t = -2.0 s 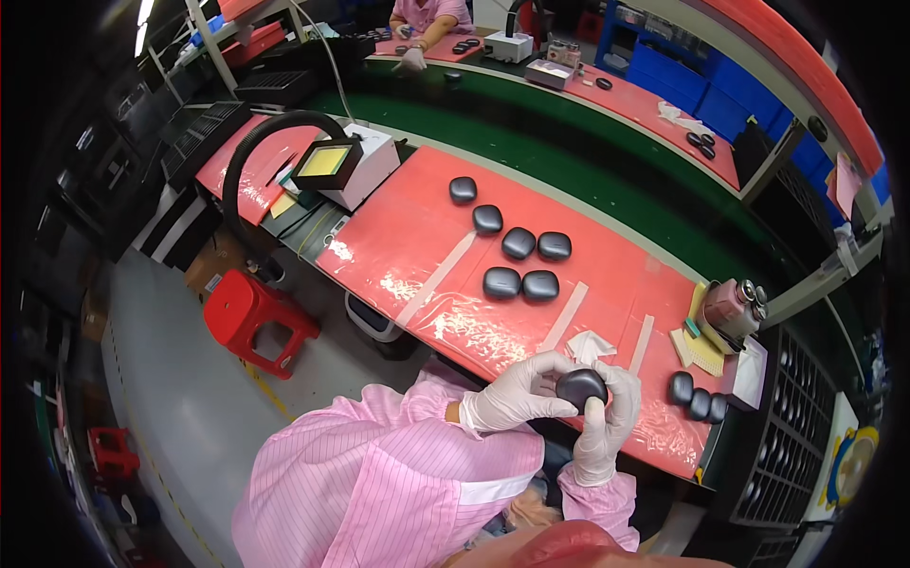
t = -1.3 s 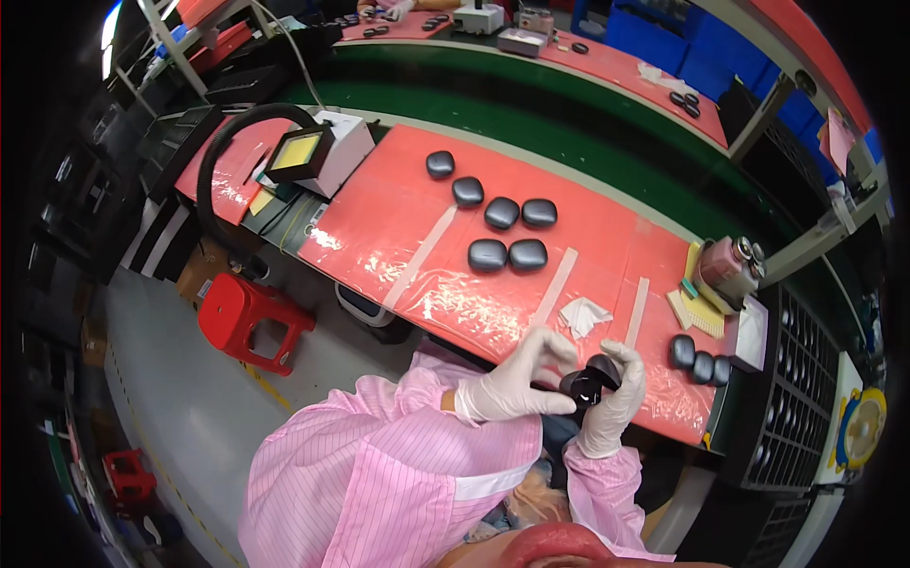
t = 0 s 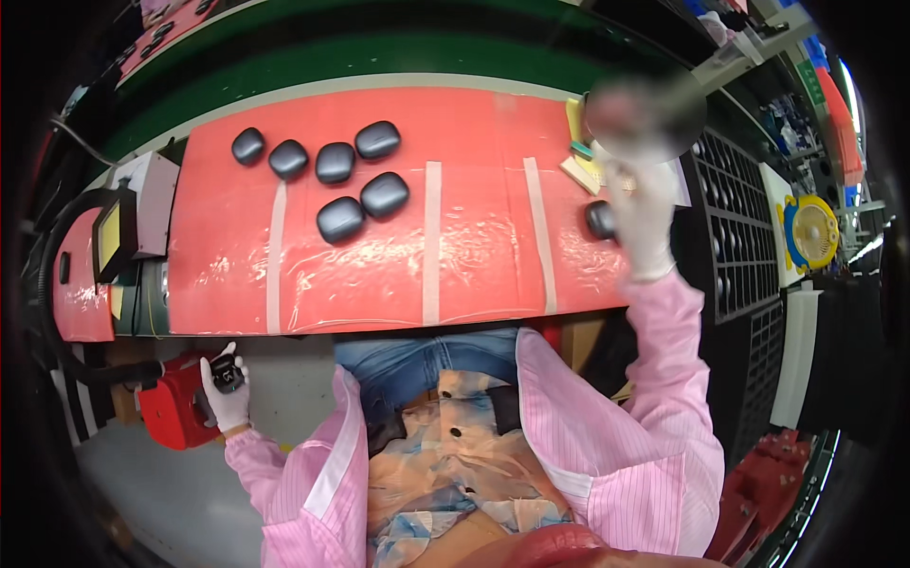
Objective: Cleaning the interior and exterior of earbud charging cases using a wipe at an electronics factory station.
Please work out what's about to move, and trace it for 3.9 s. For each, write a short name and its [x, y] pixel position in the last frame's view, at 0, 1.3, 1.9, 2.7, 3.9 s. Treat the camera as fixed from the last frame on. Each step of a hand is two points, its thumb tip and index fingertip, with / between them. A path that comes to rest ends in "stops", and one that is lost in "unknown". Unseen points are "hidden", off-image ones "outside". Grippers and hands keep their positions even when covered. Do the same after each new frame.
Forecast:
dark gray earbud charging case: [226, 373] [415, 247] [415, 273] [444, 285] [430, 304]
white cleaning wipe: [609, 156] hidden [447, 261] [459, 284] [490, 279]
left hand: [199, 360]/[222, 345] [360, 225]/[428, 218] [371, 237]/[443, 228] [420, 269]/[456, 237] [379, 295]/[449, 241]
right hand: [600, 167]/[605, 160] [456, 278]/[421, 273] [476, 261]/[455, 251] [486, 280]/[474, 272] [503, 289]/[498, 274]

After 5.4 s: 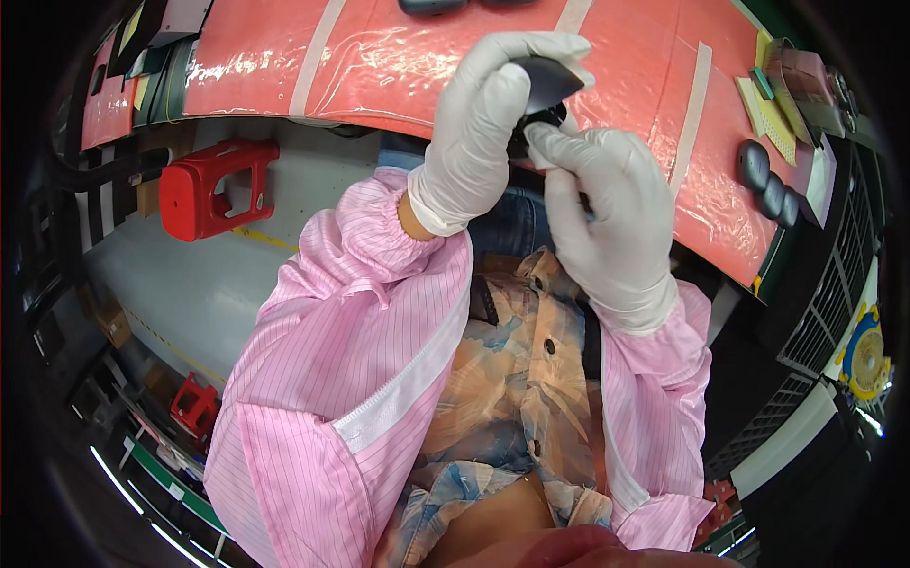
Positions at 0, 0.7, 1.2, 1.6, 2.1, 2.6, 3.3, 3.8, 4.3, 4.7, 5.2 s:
dark gray earbud charging case: [542, 97] [527, 108] [550, 92] [535, 81] [520, 97] [519, 123] [506, 103] [547, 110] [529, 115] [565, 131] [534, 99]
white cleaning wipe: [542, 145] [632, 109] [547, 146] [620, 111] [618, 146] [623, 165] [632, 209] [632, 154] [635, 151] [620, 101] [636, 127]
left hand: [483, 50]/[568, 48] [413, 35]/[577, 51] [472, 61]/[573, 36] [440, 65]/[576, 39] [398, 15]/[587, 40] [389, 23]/[617, 77] [401, 28]/[572, 45] [486, 32]/[586, 59] [444, 32]/[594, 61] [527, 51]/[606, 107] [474, 35]/[578, 86]
right hand: [566, 172]/[552, 153] [625, 140]/[618, 107] [573, 167]/[571, 141] [601, 136]/[586, 110] [615, 156]/[614, 135] [601, 160]/[601, 136] [647, 205]/[626, 179] [626, 160]/[620, 135] [652, 159]/[624, 119] [635, 122]/[631, 93] [649, 138]/[653, 115]

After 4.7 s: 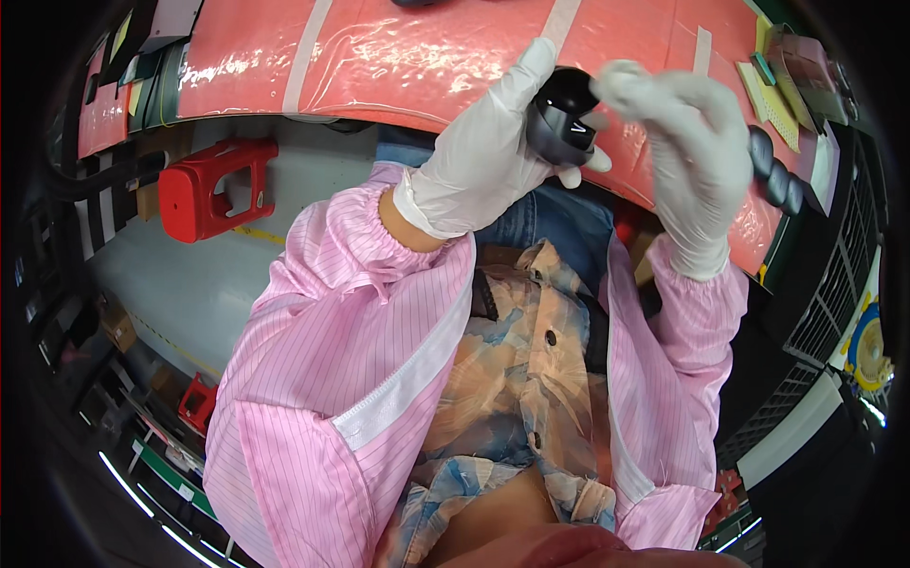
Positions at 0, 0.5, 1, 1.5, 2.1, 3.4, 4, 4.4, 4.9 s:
dark gray earbud charging case: [562, 118] [529, 86] [562, 92] [549, 95] [556, 107] [529, 77] [523, 90] [531, 84] [720, 107]
white cleaning wipe: [616, 85] [635, 113] [543, 117] [599, 73] [644, 61] [572, 68] [561, 93] [629, 45] [629, 45]
left hand: [519, 38]/[603, 92] [465, 24]/[573, 72] [536, 54]/[594, 72] [516, 60]/[587, 77] [525, 62]/[590, 84] [553, 126]/outside [535, 102]/[536, 7] [545, 123]/[533, 4] [572, 80]/[597, 36]
right hand: [633, 107]/[627, 77] [649, 123]/[652, 100] [583, 141]/[566, 114] [590, 115]/[572, 81] [574, 130]/[571, 72] [596, 98]/[580, 72] [603, 102]/[593, 57] [591, 110]/[599, 29] [716, 116]/[741, 94]

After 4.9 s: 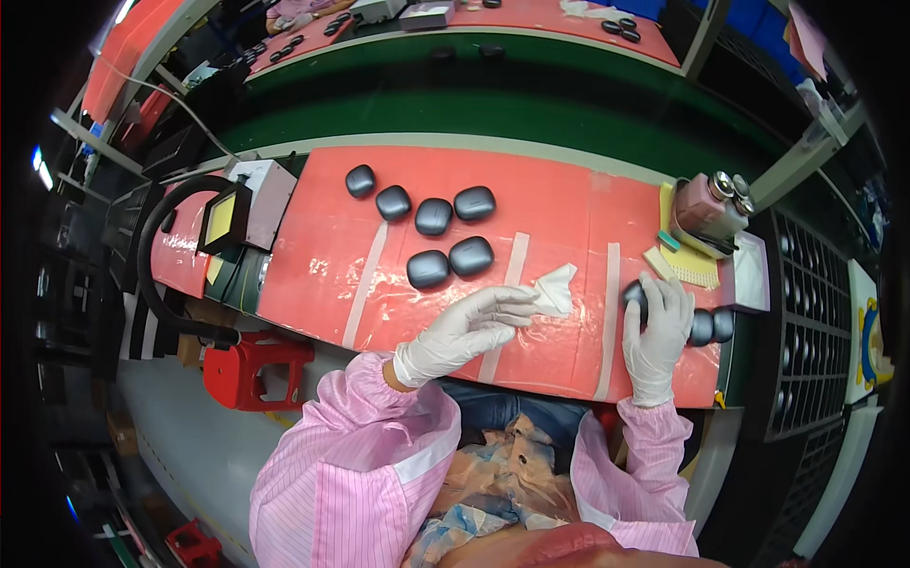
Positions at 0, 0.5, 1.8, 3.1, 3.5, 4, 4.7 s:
dark gray earbud charging case: [442, 54] [442, 54] hidden [411, 110] [381, 181] [350, 270] [350, 270]
dark gray earbud charging case: [492, 53] [492, 53] [492, 53] [437, 94] [376, 239] [414, 245] [557, 355]
left hand: [513, 334]/[530, 296] [483, 302]/[503, 262] [428, 65]/[415, 49] [439, 118]/[443, 78] [390, 266]/[370, 223] [436, 261]/[430, 225] [555, 378]/[556, 332]
right hand: [635, 306]/[648, 279] [495, 394]/[452, 374] [562, 393]/[571, 380] [559, 393]/[566, 372] [544, 386]/[555, 372] [540, 398]/[555, 376] [576, 348]/[566, 328]

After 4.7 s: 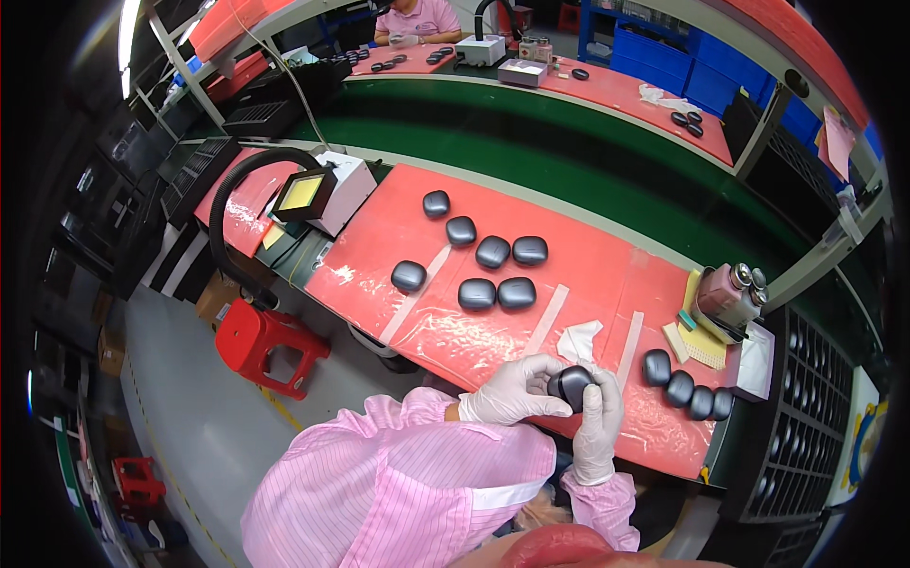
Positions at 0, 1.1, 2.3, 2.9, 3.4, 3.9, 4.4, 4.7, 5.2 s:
white cleaning wipe: [579, 341] [579, 341] [566, 343] [634, 332] [757, 282] [529, 350] [523, 381] [535, 374] [561, 367]
dark gray earbud charging case: [572, 388] [574, 395] [374, 382] [302, 341] [465, 314] [504, 350] [515, 366] [508, 362] [504, 357]
left hand: [563, 412]/[574, 374] [561, 420]/[575, 381] [360, 354]/[401, 367] [289, 323]/[313, 323] [423, 270]/[489, 284] [485, 306]/[534, 323] [492, 315]/[536, 342] [489, 316]/[535, 345] [487, 308]/[546, 341]
right hand: [589, 388]/[583, 371] [577, 402]/[586, 375] [565, 349]/[572, 339] [640, 345]/[639, 335] [752, 278]/[754, 270] [556, 363]/[535, 347] [538, 382]/[524, 377] [556, 380]/[543, 372] [554, 386]/[549, 373]

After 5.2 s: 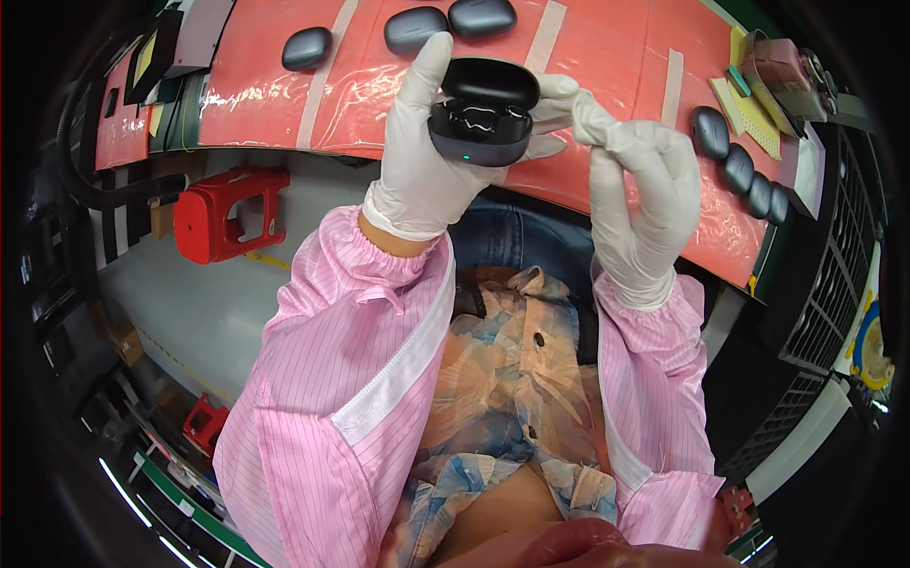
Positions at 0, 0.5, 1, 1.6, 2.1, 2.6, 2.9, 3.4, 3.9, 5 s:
white cleaning wipe: [590, 121] [633, 111] [551, 170] [542, 148] [544, 154] [585, 105] [517, 128] [558, 148] [499, 162] [514, 141]
dark gray earbud charging case: [482, 114] [489, 121] [485, 138] [489, 132] [507, 127] [495, 127] [495, 108] [489, 130] [483, 107] [489, 112]
left hand: [428, 40]/[551, 79] [442, 43]/[569, 96] [470, 137]/[515, 75] [417, 65]/[551, 94] [513, 133]/[535, 80] [444, 66]/[540, 85] [467, 100]/[527, 69] [390, 83]/[540, 68] [452, 96]/[493, 40] [408, 60]/[517, 63]
right hand: [580, 153]/[573, 133] [628, 134]/[625, 111] [559, 158]/[548, 151] [565, 153]/[548, 138] [548, 153]/[534, 136] [595, 124]/[584, 107] [517, 150]/[512, 131] [570, 168]/[557, 146] [510, 157]/[503, 148] [546, 152]/[524, 134]

